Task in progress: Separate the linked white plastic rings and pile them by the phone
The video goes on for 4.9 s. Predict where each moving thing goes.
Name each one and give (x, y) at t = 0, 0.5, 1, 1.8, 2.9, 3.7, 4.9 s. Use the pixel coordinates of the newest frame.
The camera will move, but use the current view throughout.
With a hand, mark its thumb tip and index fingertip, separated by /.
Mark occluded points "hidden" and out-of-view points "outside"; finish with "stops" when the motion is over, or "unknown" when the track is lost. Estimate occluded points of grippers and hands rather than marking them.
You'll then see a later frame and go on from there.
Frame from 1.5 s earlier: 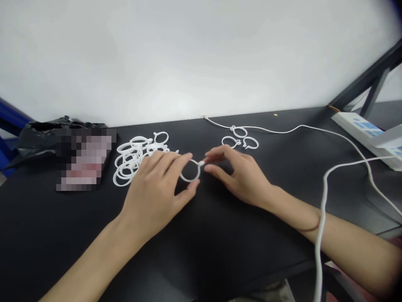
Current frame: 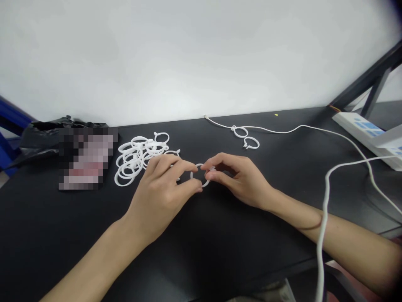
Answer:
white plastic ring: (200, 175) (202, 177) (175, 159) hidden hidden hidden hidden
white plastic ring: (252, 143) (252, 143) (251, 143) (200, 175) (192, 172) (184, 170) hidden
white plastic ring: (241, 132) (241, 132) (241, 132) (241, 132) (241, 132) (209, 152) (203, 176)
left hand: (198, 181)/(199, 185) (203, 184)/(200, 167) (178, 166)/(176, 147) (201, 184)/(201, 159) (196, 178)/(193, 162) (195, 176)/(187, 151) (206, 184)/(203, 167)
right hand: (205, 176)/(203, 171) (210, 173)/(207, 177) (237, 148)/(241, 138) (219, 176)/(199, 170) (210, 165)/(207, 151) (217, 159)/(216, 160) (212, 175)/(212, 180)

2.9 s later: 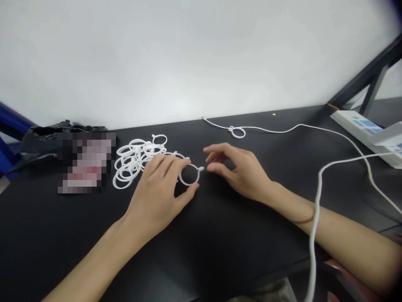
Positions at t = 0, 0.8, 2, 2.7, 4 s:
white plastic ring: (238, 133) (205, 154) (199, 178) hidden hidden
left hand: (193, 179)/(190, 163) (193, 177)/(184, 152) (203, 185)/(200, 168) (166, 156)/(159, 137) (182, 161)/(169, 136)
right hand: (207, 166)/(204, 152) (214, 160)/(213, 161) (208, 176)/(208, 181) (209, 160)/(205, 159) (195, 167)/(197, 158)

